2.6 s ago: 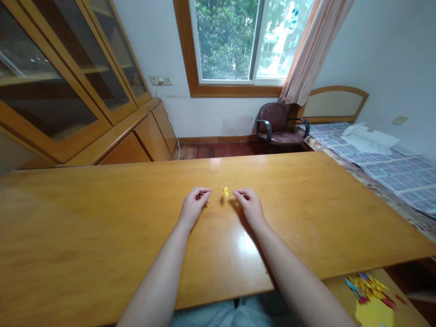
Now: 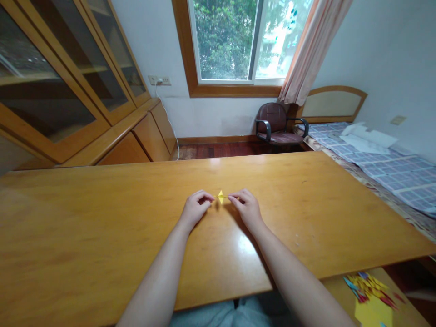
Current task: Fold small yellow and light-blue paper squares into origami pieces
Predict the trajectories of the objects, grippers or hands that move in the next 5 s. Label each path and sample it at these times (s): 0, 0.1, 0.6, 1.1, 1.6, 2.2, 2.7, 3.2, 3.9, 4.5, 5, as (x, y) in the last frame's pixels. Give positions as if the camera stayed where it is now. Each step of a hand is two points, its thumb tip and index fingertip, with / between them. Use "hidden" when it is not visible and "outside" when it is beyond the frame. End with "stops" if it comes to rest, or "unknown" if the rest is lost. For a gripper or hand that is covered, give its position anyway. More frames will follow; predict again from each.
small yellow origami piece: (221, 196) (221, 196) (220, 196) (221, 196) (239, 186) (282, 190) (291, 194) stops
left hand: (208, 202)/(213, 202) (208, 202)/(213, 202) (207, 202)/(212, 202) (206, 202)/(212, 202) (205, 201)/(210, 200) (206, 201)/(211, 200) (206, 201)/(210, 200) (205, 201)/(210, 200) (205, 201)/(209, 199) (218, 209)/(223, 191) (219, 242)/(219, 208)
right hand: (230, 197)/(228, 199) (230, 198)/(228, 199) (230, 197)/(228, 199) (231, 197)/(229, 200) (248, 189)/(246, 191) (291, 191)/(290, 193) (299, 197)/(299, 198) (301, 195)/(300, 197) (307, 198)/(304, 202) (264, 218)/(260, 196) (231, 244)/(226, 210)

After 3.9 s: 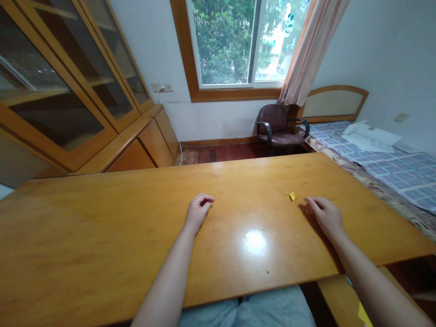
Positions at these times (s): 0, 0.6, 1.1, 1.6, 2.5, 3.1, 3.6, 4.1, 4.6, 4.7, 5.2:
left hand: (208, 204)/(213, 203) (222, 212)/(226, 194) (223, 243)/(223, 211) unknown
right hand: (307, 200)/(305, 204) (265, 220)/(261, 199) (234, 245)/(229, 213) unknown

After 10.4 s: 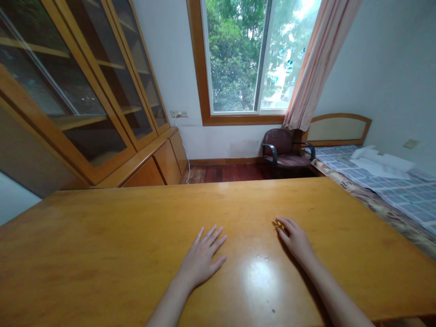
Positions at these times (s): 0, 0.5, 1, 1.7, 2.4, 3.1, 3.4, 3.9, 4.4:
small yellow origami piece: (279, 224) (261, 228) (247, 236) (248, 243) (245, 235) (244, 236) (245, 235) (245, 236) (244, 232)
left hand: (223, 258)/(227, 238) (223, 258)/(227, 238) (234, 244)/(238, 233) (238, 242)/(241, 241) (236, 233)/(236, 236) stops
right hand: (279, 228)/(275, 221) (263, 232)/(260, 219) (249, 236)/(246, 223) (255, 229)/(251, 229) (253, 234)/(251, 232) (252, 234)/(249, 235) stops

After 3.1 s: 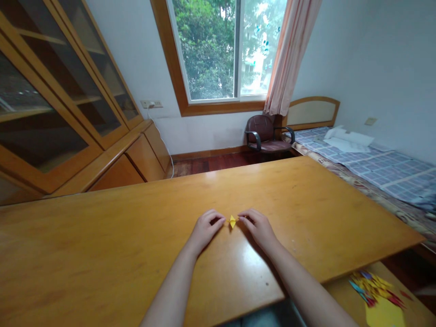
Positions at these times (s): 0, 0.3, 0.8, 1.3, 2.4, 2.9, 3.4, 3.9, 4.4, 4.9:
small yellow origami piece: (232, 222) (233, 221) (233, 221) (232, 217) (234, 215) (234, 215) (238, 212) (375, 227) (434, 258) hidden
left hand: (224, 220)/(225, 224) (225, 221)/(226, 221) (225, 221)/(227, 221) (225, 219)/(226, 223) (223, 215)/(225, 222) (222, 215)/(225, 220) (219, 214)/(220, 217) (215, 211)/(216, 211) stops
right hand: (241, 218)/(238, 220) (242, 218)/(239, 220) (242, 217)/(239, 221) (242, 218)/(239, 222) (244, 215)/(242, 219) (243, 215)/(242, 219) (248, 211)/(246, 215) (384, 237)/(381, 237) outside unknown

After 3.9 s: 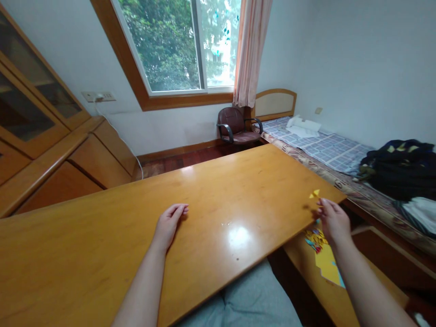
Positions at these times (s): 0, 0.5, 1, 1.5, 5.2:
small yellow origami piece: (315, 194) (351, 209) hidden hidden hidden
light-blue paper square: (341, 277) (341, 277) (341, 277) (341, 277) (344, 200)
right hand: (320, 201)/(320, 201) (353, 218)/(354, 220) unknown

